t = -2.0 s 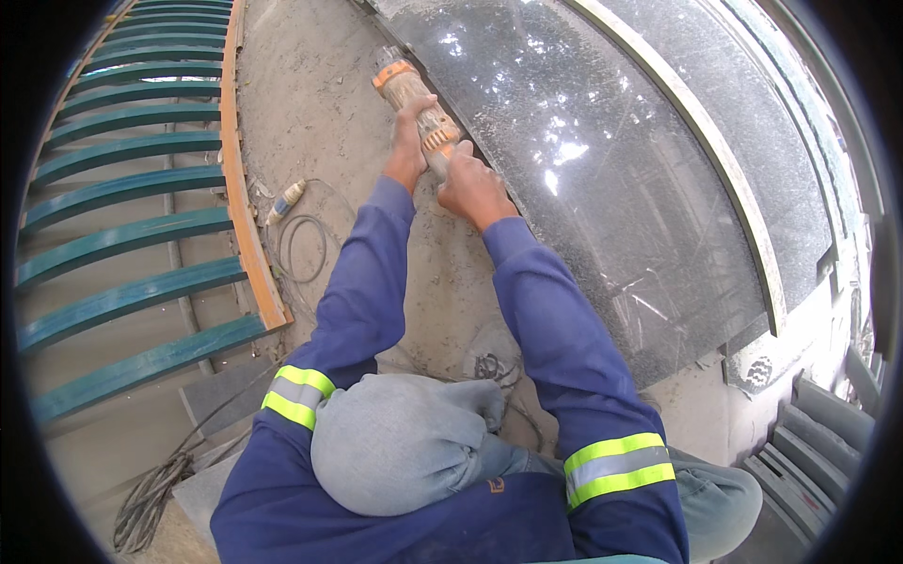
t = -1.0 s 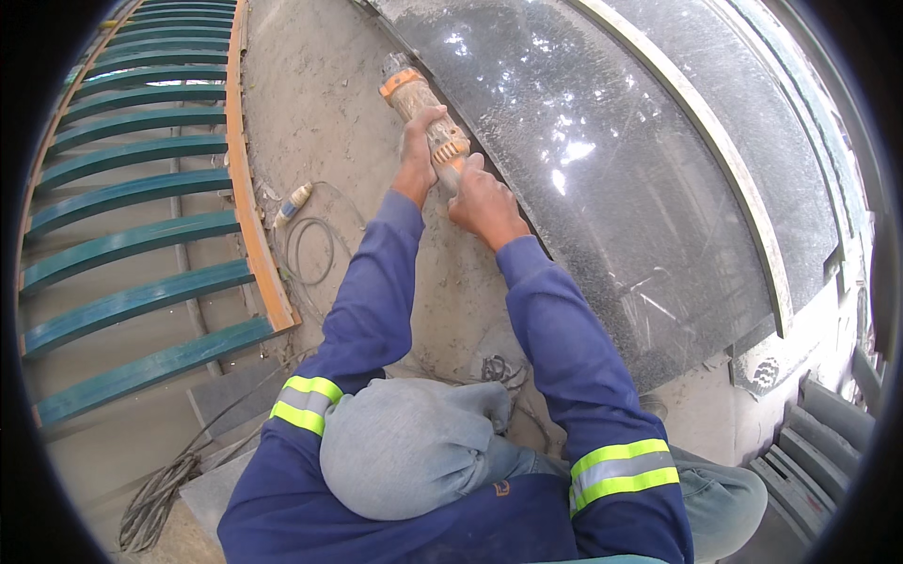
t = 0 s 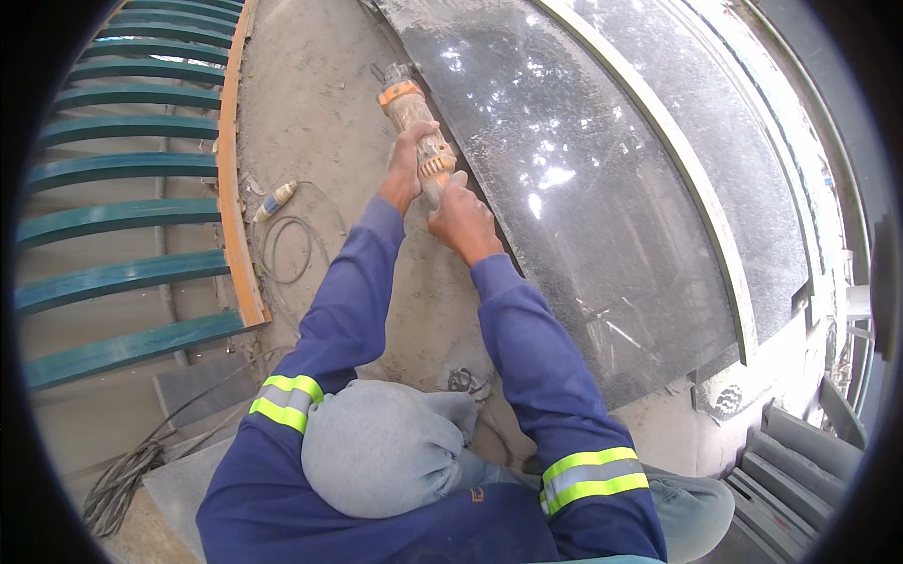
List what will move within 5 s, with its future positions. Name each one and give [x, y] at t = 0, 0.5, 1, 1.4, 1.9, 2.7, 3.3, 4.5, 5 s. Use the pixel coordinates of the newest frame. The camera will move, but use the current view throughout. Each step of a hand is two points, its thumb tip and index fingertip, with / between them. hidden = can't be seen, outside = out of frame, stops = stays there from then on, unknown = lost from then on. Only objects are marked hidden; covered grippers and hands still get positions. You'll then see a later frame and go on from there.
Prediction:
left hand: [433, 125]/[437, 129] [428, 106]/[431, 112] [433, 125]/[436, 131] [434, 119]/[435, 123] [434, 124]/[434, 128] [427, 112]/[432, 121] [437, 130]/[441, 137] [424, 112]/[429, 120] [435, 137]/[440, 142]
right hand: [442, 211]/[457, 190] [438, 186]/[453, 167] [441, 215]/[457, 194] [440, 207]/[455, 187] [441, 212]/[459, 188] [435, 197]/[455, 176] [444, 221]/[465, 198] [435, 198]/[452, 177] [445, 230]/[462, 207]

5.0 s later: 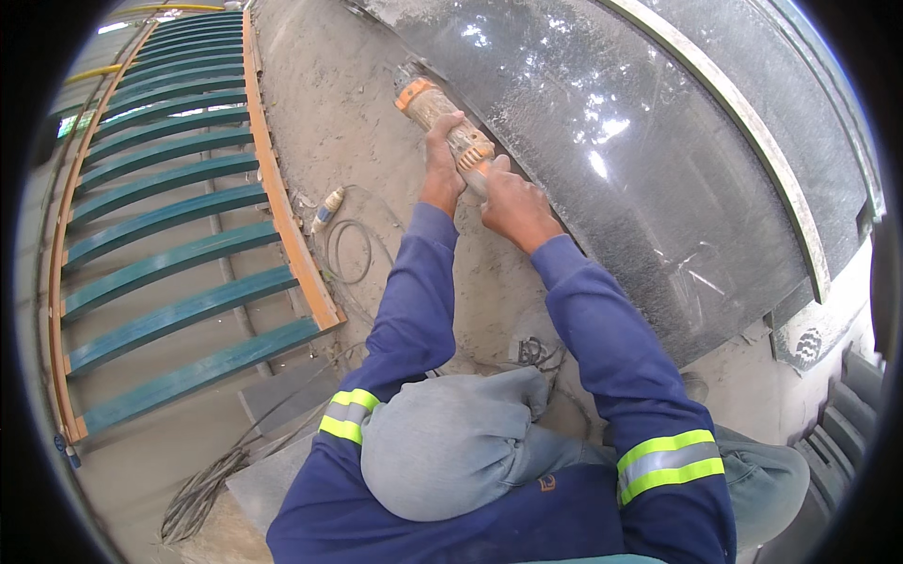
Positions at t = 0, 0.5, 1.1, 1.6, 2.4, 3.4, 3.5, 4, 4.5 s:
orange and grey angle grinder: [446, 124] [435, 102] [450, 125] [435, 101] [439, 112] [440, 110] [435, 104] [452, 127] [439, 108]
left hand: [457, 115]/[466, 119] [441, 90]/[451, 95] [462, 116]/[469, 118] [441, 91]/[450, 95] [447, 102]/[455, 104] [448, 98]/[458, 102] [443, 93]/[452, 96] [463, 118]/[471, 122] [446, 97]/[456, 100]
right hand: [491, 203]/[503, 176] [476, 169]/[487, 142] [495, 202]/[506, 179] [479, 166]/[485, 147] [482, 185]/[490, 160] [484, 178]/[492, 156] [478, 171]/[485, 150] [497, 205]/[508, 184] [481, 176]/[491, 151]

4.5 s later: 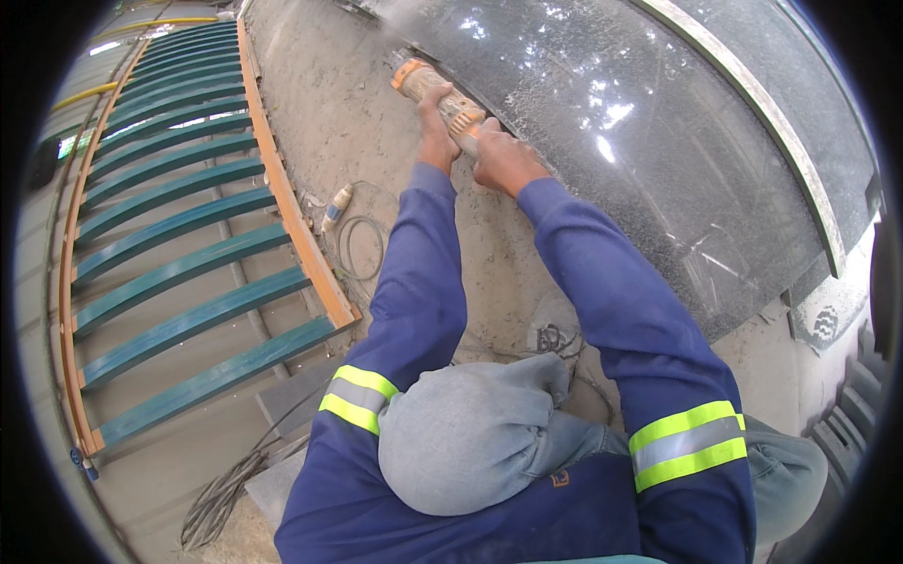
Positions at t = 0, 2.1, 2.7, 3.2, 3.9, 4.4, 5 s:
orange and grey angle grinder: [439, 99] [442, 102] [460, 122] [442, 99] [450, 112] [444, 107] [444, 103]
left hand: [446, 86]/[456, 90] [447, 88]/[456, 91] [473, 113]/[480, 118] [451, 86]/[458, 92] [462, 102]/[469, 107] [455, 91]/[463, 97] [453, 88]/[462, 93]
right hand: [487, 163]/[495, 138] [485, 167]/[494, 142] [516, 202]/[524, 177] [492, 162]/[499, 141] [504, 186]/[515, 163] [493, 174]/[503, 148] [490, 174]/[502, 143]

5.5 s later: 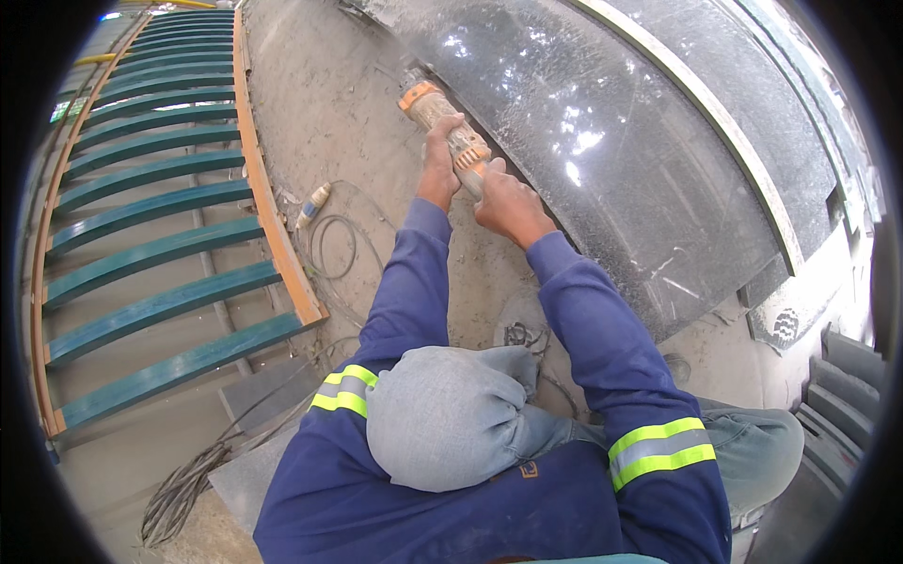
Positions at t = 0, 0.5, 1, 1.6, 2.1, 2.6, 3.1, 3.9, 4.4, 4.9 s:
left hand: [458, 116]/[464, 122] [448, 97]/[453, 103] [464, 123]/[468, 126] [449, 100]/[455, 107] [461, 124]/[467, 131] [444, 98]/[453, 106] [462, 126]/[468, 133] [465, 122]/[471, 129] [456, 113]/[463, 119] [464, 123]/[470, 130]
right hand: [486, 201]/[498, 181] [472, 179]/[485, 152] [490, 209]/[505, 183] [477, 183]/[488, 155] [493, 210]/[504, 188] [474, 174]/[486, 152] [493, 214]/[505, 192] [493, 208]/[506, 185] [487, 193]/[497, 173] [492, 208]/[505, 185]

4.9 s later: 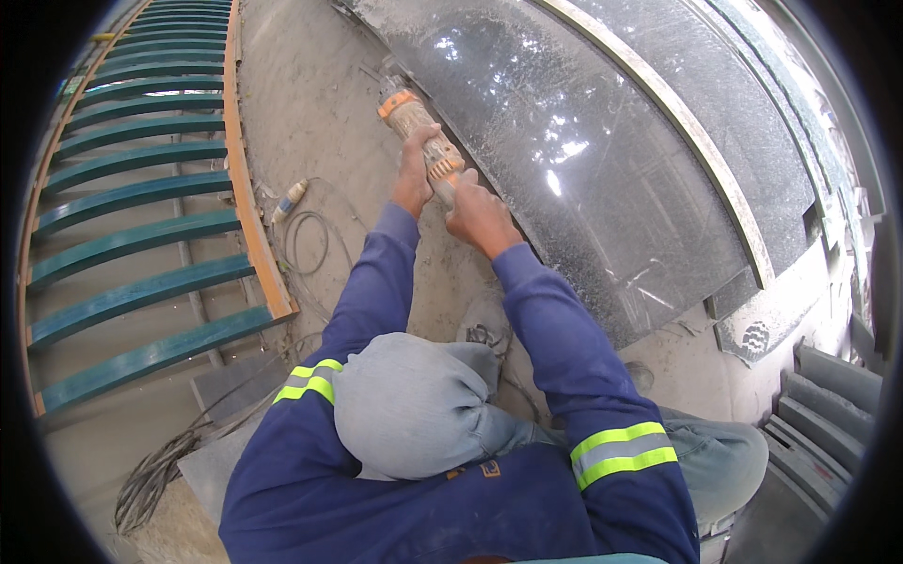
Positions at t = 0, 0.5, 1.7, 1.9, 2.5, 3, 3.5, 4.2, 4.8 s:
left hand: [435, 128]/[442, 135] [429, 118]/[438, 125] [424, 111]/[431, 118] [427, 116]/[435, 124] [441, 130]/[443, 133] [430, 111]/[434, 116] [442, 134]/[445, 138] [436, 125]/[439, 131] [431, 119]/[437, 124]
right hand: [457, 212]/[471, 190] [453, 200]/[466, 178] [448, 188]/[459, 168] [452, 194]/[464, 175] [465, 210]/[475, 189] [449, 187]/[463, 166] [463, 217]/[476, 197] [456, 206]/[469, 186] [452, 196]/[466, 177]

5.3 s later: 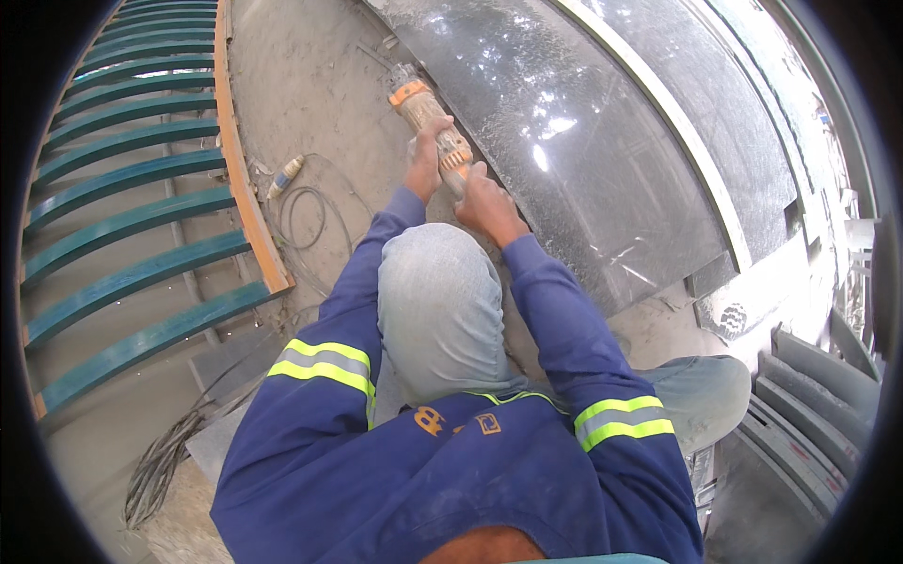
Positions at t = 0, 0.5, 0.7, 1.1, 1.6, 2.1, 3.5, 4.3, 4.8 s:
orange and grey angle grinder: [432, 124] [423, 113] [418, 108] [431, 131] [421, 107] [433, 134] [420, 114] [428, 132] [424, 119]
left hand: [447, 120]/[449, 124] [437, 105]/[441, 111] [432, 100]/[436, 105] [447, 125]/[450, 130] [433, 102]/[438, 107] [447, 132]/[453, 138] [436, 108]/[440, 113] [440, 126]/[445, 132] [437, 113]/[443, 119]
right hand: [464, 199]/[478, 181] [456, 181]/[468, 163] [451, 173]/[463, 156] [463, 211]/[478, 188] [452, 174]/[464, 156] [466, 215]/[480, 194] [454, 181]/[463, 164] [464, 207]/[474, 187] [456, 192]/[467, 172]

